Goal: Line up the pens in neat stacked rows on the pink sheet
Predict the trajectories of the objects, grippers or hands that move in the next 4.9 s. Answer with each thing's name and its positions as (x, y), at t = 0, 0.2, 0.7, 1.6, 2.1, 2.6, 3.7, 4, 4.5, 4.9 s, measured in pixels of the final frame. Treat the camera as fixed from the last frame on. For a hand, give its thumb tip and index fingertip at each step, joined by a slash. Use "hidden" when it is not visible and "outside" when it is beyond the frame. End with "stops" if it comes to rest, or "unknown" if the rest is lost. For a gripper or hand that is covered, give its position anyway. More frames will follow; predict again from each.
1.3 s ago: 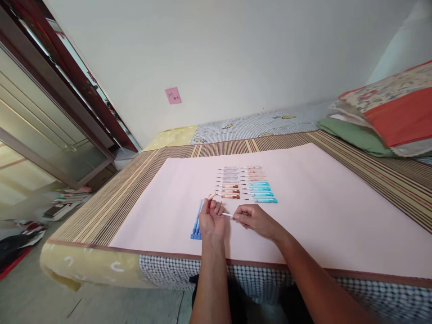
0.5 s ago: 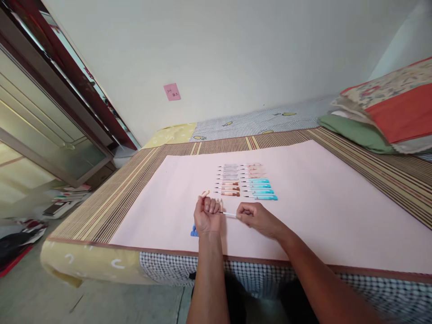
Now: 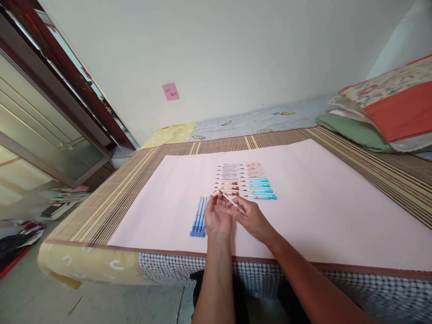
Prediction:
white pen with black tip: (229, 200) (228, 203) (245, 188) (252, 197) (251, 197) (250, 197) (246, 190) stops
beige pen barrel: (215, 193) (221, 193) (229, 194) (236, 198) (235, 198) (239, 200) stops
left hand: (213, 194)/(216, 194) (218, 193)/(220, 194) (221, 194)/(226, 195) (231, 191)/(233, 199) (229, 196)/(233, 198) (234, 196)/(237, 199) (224, 209)/(213, 197) (221, 210)/(214, 199) stops
right hand: (227, 210)/(228, 210) (225, 212)/(224, 208) (240, 197)/(243, 202) (243, 199)/(254, 206) (246, 193)/(246, 202) (243, 200)/(244, 202) stops

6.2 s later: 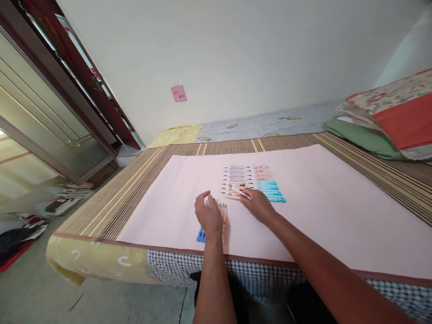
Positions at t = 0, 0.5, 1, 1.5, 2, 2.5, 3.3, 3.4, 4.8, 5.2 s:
white pen with black tip: (238, 191) (234, 193) (234, 194) (237, 193) (236, 192) (225, 198) (233, 198) (234, 200) (233, 198) (232, 197)
beige pen barrel: (234, 198) (232, 198) (233, 199) (235, 198) (234, 197) (240, 198) (249, 199) (249, 201) (248, 197) (244, 199)
left hand: (208, 196)/(210, 192) (208, 194)/(211, 191) (209, 194)/(212, 192) (210, 194)/(212, 193) (212, 194)/(215, 193) (223, 192)/(223, 201) (210, 192)/(211, 195) (210, 193)/(212, 196) (215, 194)/(215, 195) (241, 203)/(241, 202)
right hand: (242, 198)/(246, 201) (241, 200)/(241, 199) (242, 200)/(243, 201) (245, 199)/(244, 200) (240, 196)/(244, 200) (235, 201)/(237, 206) (246, 200)/(248, 204) (246, 202)/(247, 205) (244, 201)/(243, 200) (239, 208)/(230, 195)

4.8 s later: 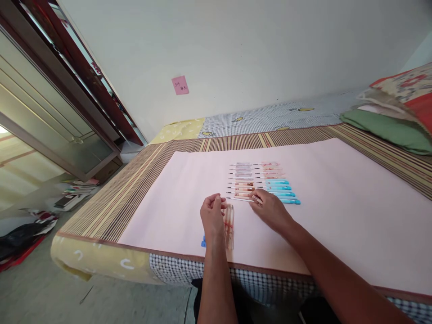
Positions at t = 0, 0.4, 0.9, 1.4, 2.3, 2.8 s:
beige pen barrel: (257, 198) (252, 200) (246, 203) (246, 204) (245, 200) (244, 201)
left hand: (220, 195)/(221, 196) (250, 206)/(250, 205) (236, 201)/(234, 198) (232, 199)/(229, 197) (218, 195)/(216, 193) (217, 195)/(216, 194)
right hand: (253, 202)/(251, 200) (248, 211)/(237, 196) (249, 211)/(242, 201) (252, 206)/(248, 204) (253, 203)/(253, 206) (251, 204)/(251, 207)

